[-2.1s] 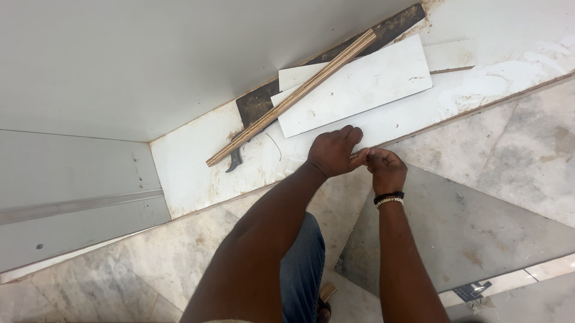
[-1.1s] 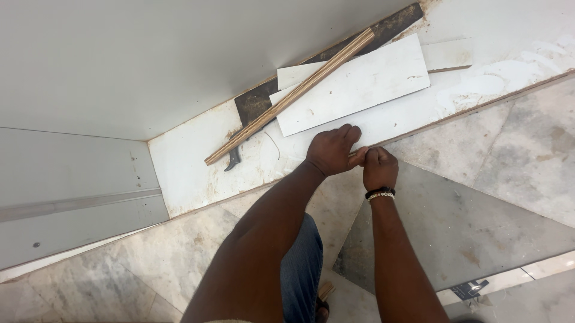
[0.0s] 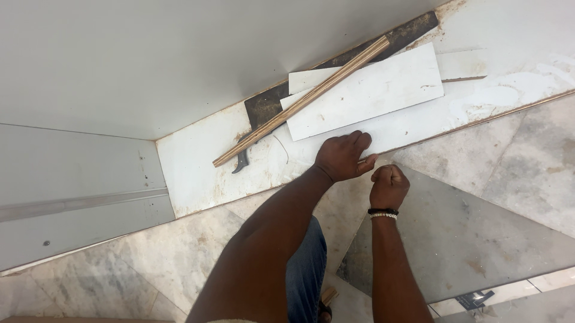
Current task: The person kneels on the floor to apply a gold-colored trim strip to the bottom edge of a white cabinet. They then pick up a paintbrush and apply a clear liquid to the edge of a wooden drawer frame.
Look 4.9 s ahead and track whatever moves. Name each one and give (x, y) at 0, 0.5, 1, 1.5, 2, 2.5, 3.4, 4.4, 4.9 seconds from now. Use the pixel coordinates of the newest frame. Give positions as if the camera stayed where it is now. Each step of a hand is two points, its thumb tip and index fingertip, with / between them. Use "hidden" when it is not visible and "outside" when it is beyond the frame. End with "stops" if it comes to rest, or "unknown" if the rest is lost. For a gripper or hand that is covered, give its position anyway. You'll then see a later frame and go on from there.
long white drawer with gold trim: hidden hidden (376, 152) (379, 148) (390, 145) (389, 143) (384, 168) (351, 185) (355, 181)
left hand: (375, 157)/(364, 143) (382, 150)/(375, 134) (374, 162)/(366, 172) (394, 136)/(400, 146) (389, 139)/(399, 147) (391, 140)/(397, 146) (413, 188)/(400, 187) (384, 210)/(381, 209) (392, 228)/(377, 217)
right hand: (386, 169)/(375, 176) (399, 163)/(389, 169) (403, 144)/(397, 153) (405, 148)/(394, 148) (396, 137)/(390, 143) (402, 133)/(394, 139) (444, 157)/(440, 168) (440, 207)/(438, 193) (446, 209)/(433, 202)

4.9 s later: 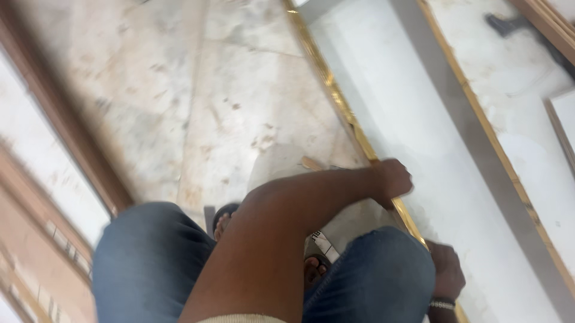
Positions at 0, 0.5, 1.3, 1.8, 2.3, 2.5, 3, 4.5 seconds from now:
long white drawer with gold trim: (440, 170) (439, 181) (425, 225) (422, 211) (428, 206) (430, 198) (411, 213) (425, 201)
left hand: (392, 209)/(395, 193) (385, 219)/(379, 192) (352, 202)/(347, 185) (355, 209)/(354, 183) (374, 218)/(374, 193) (377, 220)/(378, 195) (345, 232)/(344, 210) (376, 213)/(395, 195)
right hand: (421, 249)/(422, 237) (408, 249)/(417, 244) (321, 312)/(339, 303) (340, 308)/(354, 298) (399, 300)/(426, 298) (417, 281)/(431, 281) (391, 298)/(400, 292) (416, 286)/(439, 289)

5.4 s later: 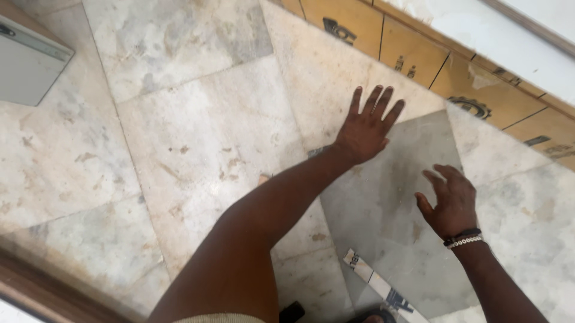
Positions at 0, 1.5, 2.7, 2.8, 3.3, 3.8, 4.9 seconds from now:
left hand: (385, 142)/(399, 100) outside unknown
right hand: (417, 198)/(424, 174) outside unknown

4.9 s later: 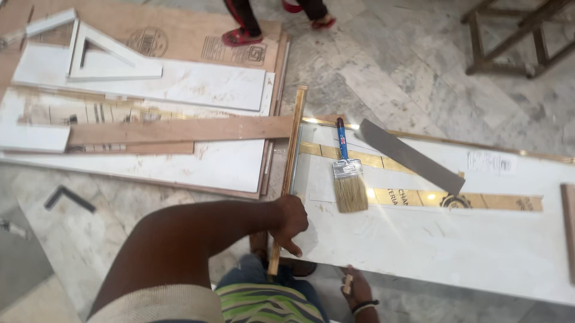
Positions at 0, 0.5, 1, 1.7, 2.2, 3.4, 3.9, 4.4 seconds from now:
small white wooden block: (348, 284) (352, 284) (395, 263) (424, 224) stops
blue-handled paintbrush: (347, 168) (347, 168) (347, 168) (347, 169) (394, 199) (317, 225) (313, 212) (329, 215)
left hand: (295, 256)/(283, 230) (293, 254)/(277, 229) (291, 253)/(276, 228) (354, 187)/(327, 176) (358, 188)/(347, 169) (293, 131)/(280, 125) (293, 132)/(281, 128) (293, 127)/(280, 124)
right hand: (351, 261)/(344, 263) (356, 268)/(348, 268) (400, 255)/(398, 250) (444, 254)/(445, 240) (426, 178)/(413, 184) (323, 204)/(321, 205) (327, 198)/(323, 201) (338, 213)/(335, 211)

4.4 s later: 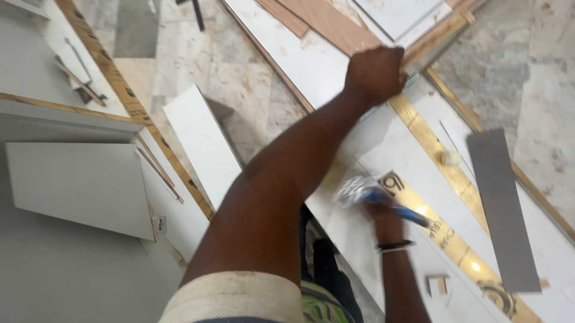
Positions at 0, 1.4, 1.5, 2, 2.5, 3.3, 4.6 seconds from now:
blue-handled paintbrush: (357, 191) (396, 213) (378, 212) (369, 200) (344, 200) (400, 177) (330, 192)
left hand: (407, 76)/(398, 61) (348, 174)/(352, 169) (347, 152)/(352, 142) (334, 135)/(351, 118) (334, 134)/(349, 119) (344, 128)/(361, 110) (344, 132)/(359, 113)
right hand: (368, 197)/(368, 193) (427, 234)/(417, 225) (409, 230)/(399, 221) (389, 221)/(383, 211) (356, 216)/(357, 210) (418, 202)/(413, 197) (349, 211)/(351, 190)

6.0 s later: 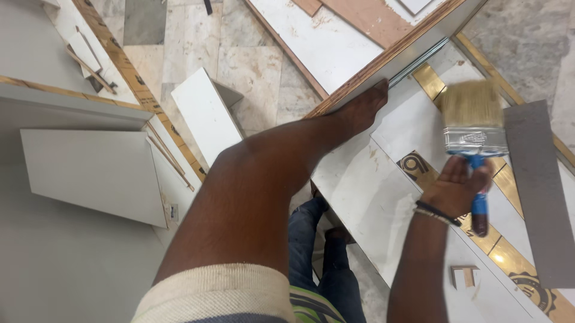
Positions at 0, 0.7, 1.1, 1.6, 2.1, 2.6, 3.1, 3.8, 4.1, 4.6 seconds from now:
blue-handled paintbrush: (474, 141) (351, 175) (424, 139) (344, 182) (463, 104) (490, 88) (487, 108) (409, 150) (392, 136) (384, 172)
gold strip with black lettering: (503, 256) (503, 256) (503, 256) (503, 256) (503, 256) (503, 256) (503, 256) (503, 256) (503, 256) (498, 210)
right hand: (468, 169)/(465, 159) (371, 206)/(367, 197) (429, 172)/(429, 160) (369, 188)/(370, 180) (491, 115)/(482, 115) (505, 104)/(498, 101) (486, 133)/(480, 126) (441, 131)/(426, 138) (445, 128)/(432, 128) (414, 142)/(405, 145)

